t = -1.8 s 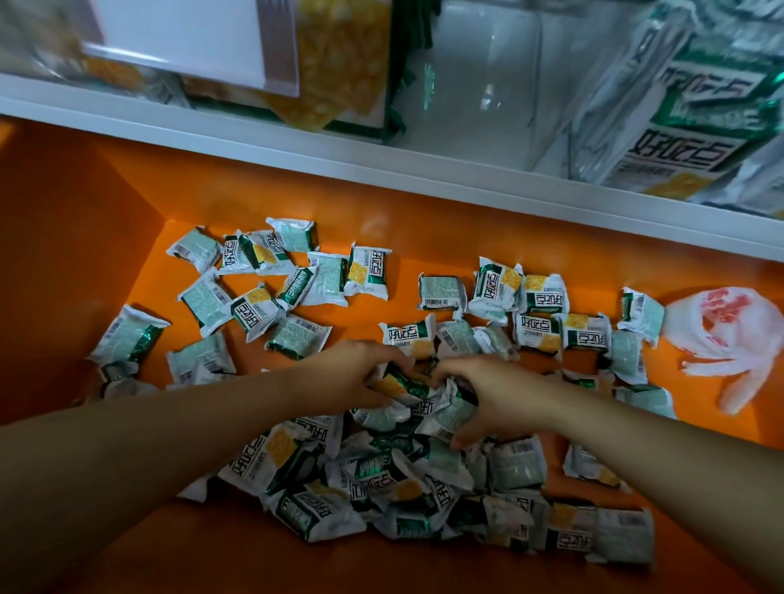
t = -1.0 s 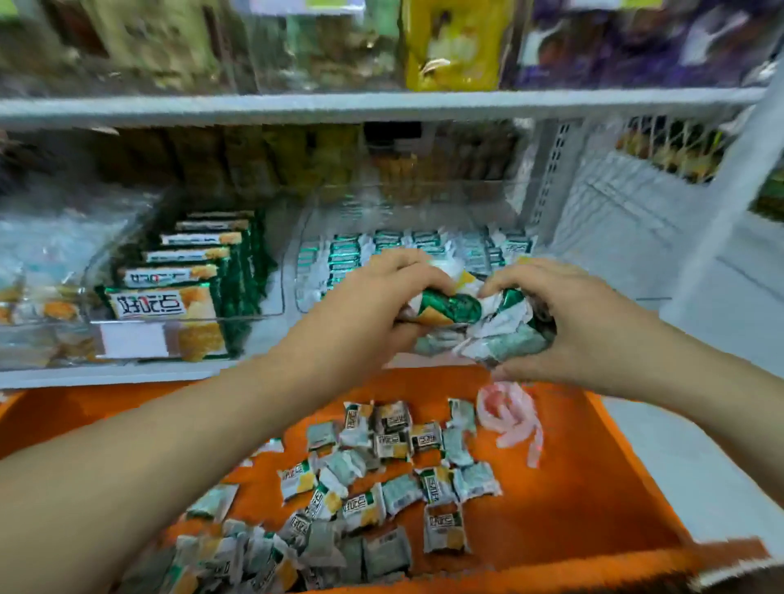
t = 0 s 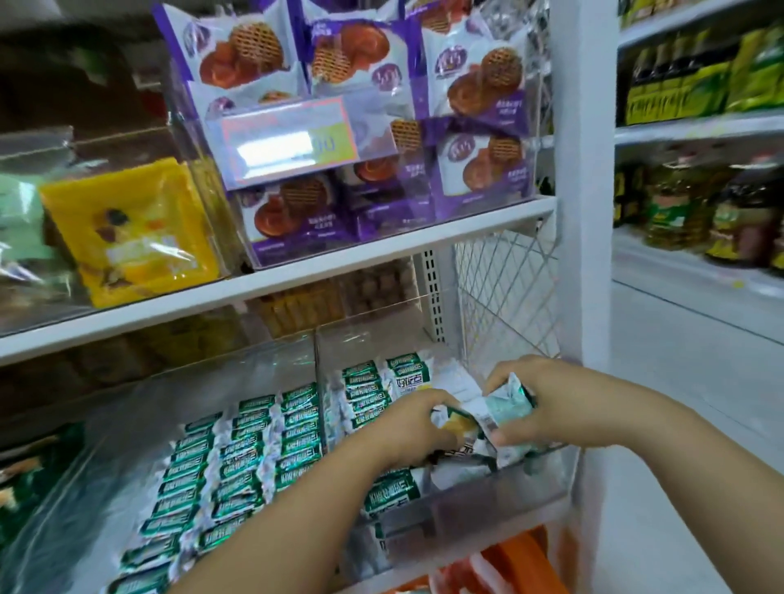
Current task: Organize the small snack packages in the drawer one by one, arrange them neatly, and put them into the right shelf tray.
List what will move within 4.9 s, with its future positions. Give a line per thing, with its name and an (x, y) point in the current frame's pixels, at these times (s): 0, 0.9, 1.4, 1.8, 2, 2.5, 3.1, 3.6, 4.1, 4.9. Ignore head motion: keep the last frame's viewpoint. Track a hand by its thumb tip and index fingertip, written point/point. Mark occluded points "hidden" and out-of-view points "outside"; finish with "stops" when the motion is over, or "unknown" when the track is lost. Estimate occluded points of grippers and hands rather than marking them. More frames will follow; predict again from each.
bunch of green and white snack packets: (480, 423) (437, 357) (449, 375) (449, 357) (458, 353) (460, 363) (438, 405) (422, 388) (414, 397) (419, 395)
left hand: (468, 436)/(467, 411) (425, 353)/(436, 351) (420, 379)/(414, 362) (434, 361)/(425, 326) (435, 353)/(437, 348) (440, 369)/(444, 338) (441, 435)/(424, 364) (336, 400)/(344, 395) stops
right hand: (483, 439)/(480, 400) (447, 375)/(436, 326) (451, 392)/(451, 300) (463, 359)/(489, 324) (463, 340)/(490, 305) (465, 356)/(460, 336) (437, 435)/(423, 372) (430, 406)/(408, 363) (407, 399)/(411, 383) (433, 424)/(449, 407)

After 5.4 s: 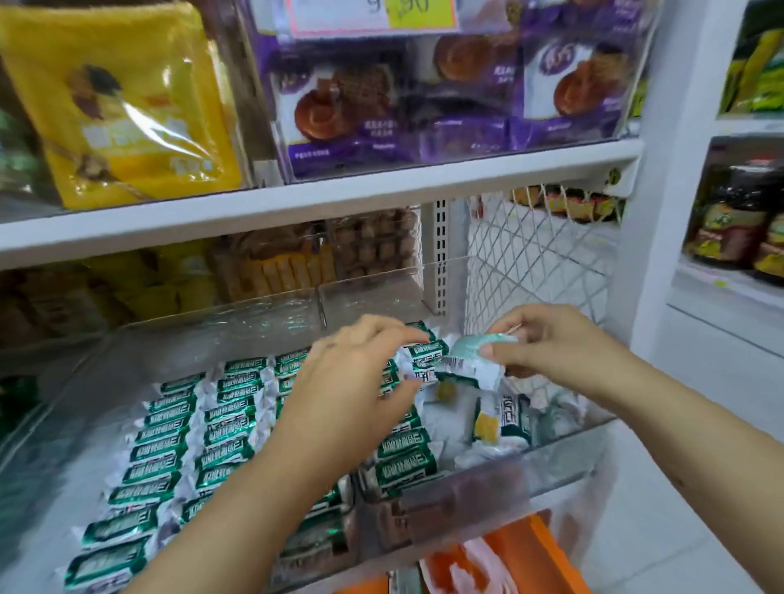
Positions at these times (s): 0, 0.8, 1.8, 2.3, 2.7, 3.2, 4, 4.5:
small green and white snack packet: (475, 360) (445, 322) (473, 349) (477, 345) (473, 380) (436, 384) stops
small green and white snack packet: (502, 419) (497, 409) (504, 360) (473, 359) (468, 394) (431, 400) (431, 408) (431, 408)
small green and white snack packet: hidden hidden (510, 424) (510, 424) (510, 424) (510, 424) (516, 415) (463, 407)
left hand: (423, 376)/(435, 328) (435, 319)/(429, 309) (473, 329)/(458, 332) (404, 338)/(415, 329) (385, 347)/(398, 343) stops
right hand: (478, 351)/(487, 339) (494, 420)/(481, 377) (466, 352)/(464, 321) (459, 382)/(453, 330) (475, 412)/(450, 363) (443, 412)/(444, 366) (520, 416)/(514, 378) (476, 418)/(474, 388)

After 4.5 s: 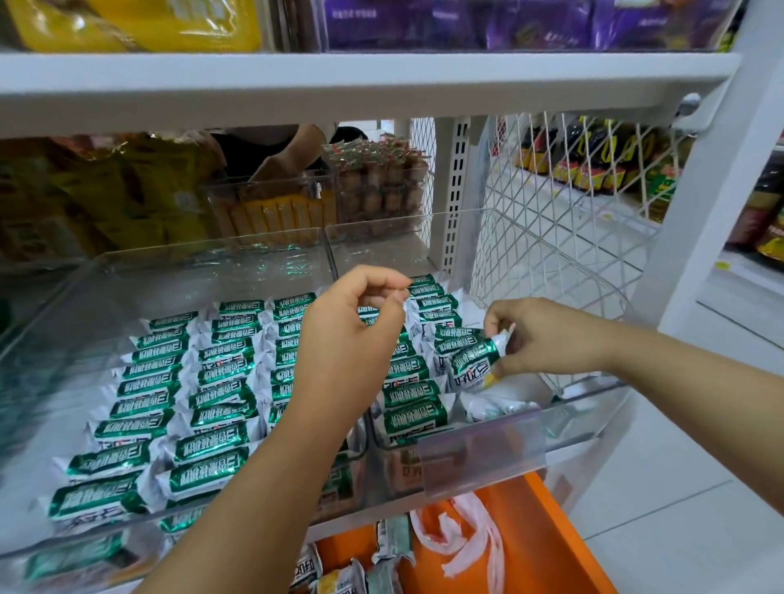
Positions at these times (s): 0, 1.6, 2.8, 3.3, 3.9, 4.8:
small green and white snack packet: (478, 360) (477, 382) stops
small green and white snack packet: (495, 403) (486, 301) (598, 401) (621, 419) (666, 447) (527, 310)
small green and white snack packet: (588, 389) (574, 418) (763, 412) (774, 418) (730, 439) (555, 321)
left hand: (402, 286)/(417, 282) (449, 277)/(448, 289) (566, 384)/(566, 387) (615, 391)/(645, 325) (626, 348)/(610, 317) (554, 345)/(539, 288)
right hand: (487, 374)/(488, 343) (530, 405)/(551, 412) (705, 388)/(707, 334) outside/(676, 369) outside/(673, 350) (659, 360)/(635, 318)

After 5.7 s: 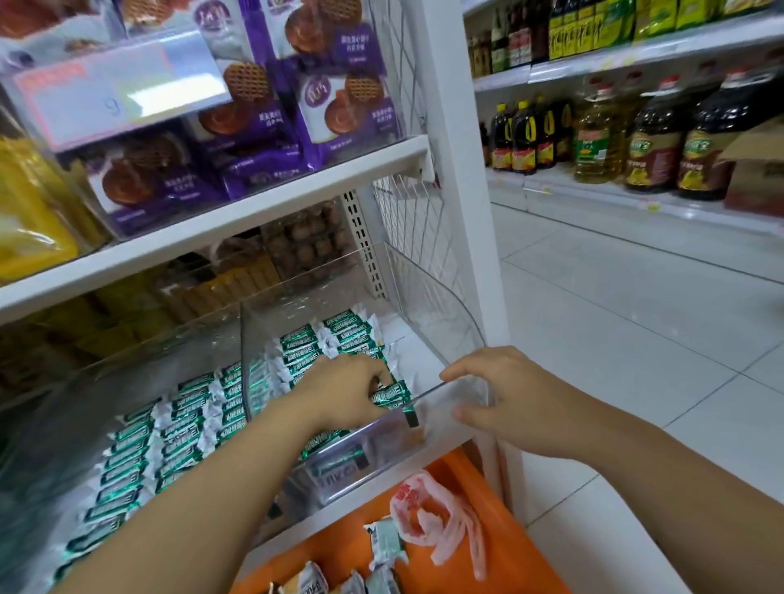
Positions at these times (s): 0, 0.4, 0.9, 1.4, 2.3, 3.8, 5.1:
small green and white snack packet: (387, 389) (382, 386) (361, 393) hidden hidden hidden hidden
small green and white snack packet: (393, 402) (394, 403) (377, 410) hidden hidden hidden hidden
bunch of green and white snack packets: hidden hidden outside outside outside outside (211, 361)
left hand: (395, 402)/(390, 376) (396, 396)/(379, 368) outside outside outside outside (182, 366)/(136, 306)
right hand: (445, 398)/(428, 363) (444, 391)/(429, 363) outside outside outside outside (212, 381)/(197, 293)

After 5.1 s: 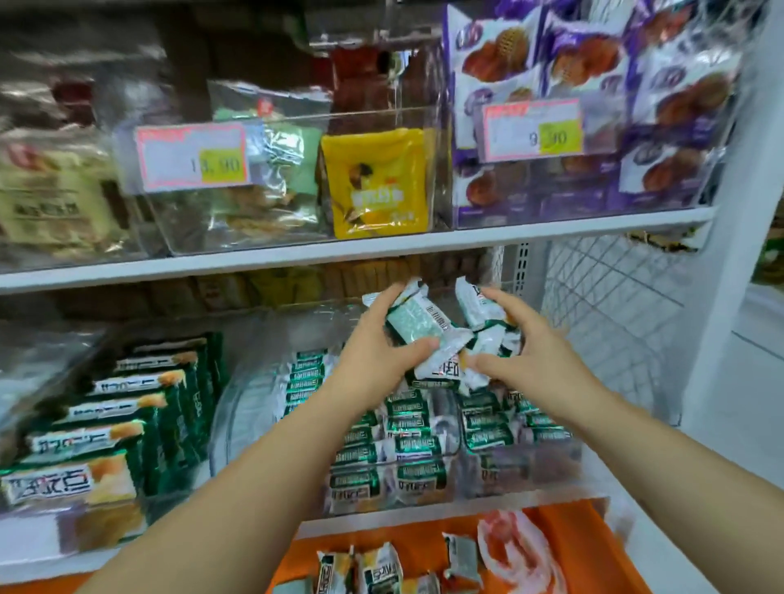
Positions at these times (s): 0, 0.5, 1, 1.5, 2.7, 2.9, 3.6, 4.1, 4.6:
bunch of green and white snack packets: (447, 337) (404, 370) (375, 387) (411, 407) (387, 387) stops
small green and white snack packet: hidden hidden (451, 376) (573, 387) (628, 378) (606, 401) (560, 435) (547, 439) (550, 433)
left hand: (437, 334)/(406, 275) (390, 392)/(386, 358) (354, 373)/(352, 333) (403, 406)/(403, 375) (560, 411)/(561, 406) (543, 432)/(544, 425) (520, 419)/(516, 422) (533, 412)/(520, 416) (547, 436)/(552, 406)
right hand: (457, 354)/(471, 281) (413, 365)/(386, 293) (419, 372)/(436, 319) (583, 395)/(594, 369) (643, 375)/(644, 350) (616, 395)/(605, 369) (572, 416)/(562, 418) (584, 424)/(587, 436) (596, 408)/(586, 422)

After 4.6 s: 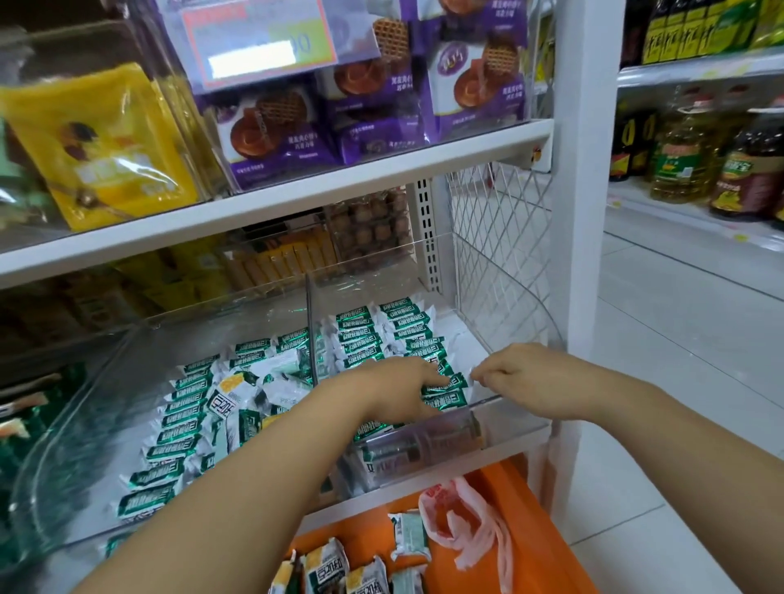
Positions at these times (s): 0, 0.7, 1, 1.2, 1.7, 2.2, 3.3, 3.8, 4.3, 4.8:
bunch of green and white snack packets: (254, 398) (254, 398) (254, 398) (254, 398) (254, 398) (254, 398) (254, 398) (242, 426) (205, 437) (105, 497)
small green and white snack packet: hidden hidden hidden hidden hidden hidden (262, 369) (262, 372) (263, 366) (211, 436)
left hand: (442, 408)/(452, 374) (352, 329)/(367, 319) (348, 329)/(368, 322) (349, 326)/(368, 320) (349, 327)/(370, 324) (348, 327)/(369, 325) (235, 404)/(242, 383) (234, 450)/(242, 397) (187, 447)/(188, 418) (105, 468)/(99, 479)
right hand: (484, 370)/(483, 385) (415, 359)/(400, 341) (406, 322)/(402, 293) (406, 328)/(405, 320) (399, 355)/(390, 318) (424, 368)/(423, 326) (415, 361)/(411, 348) (271, 402)/(240, 380) (265, 365)/(240, 342) (184, 456)/(183, 409)

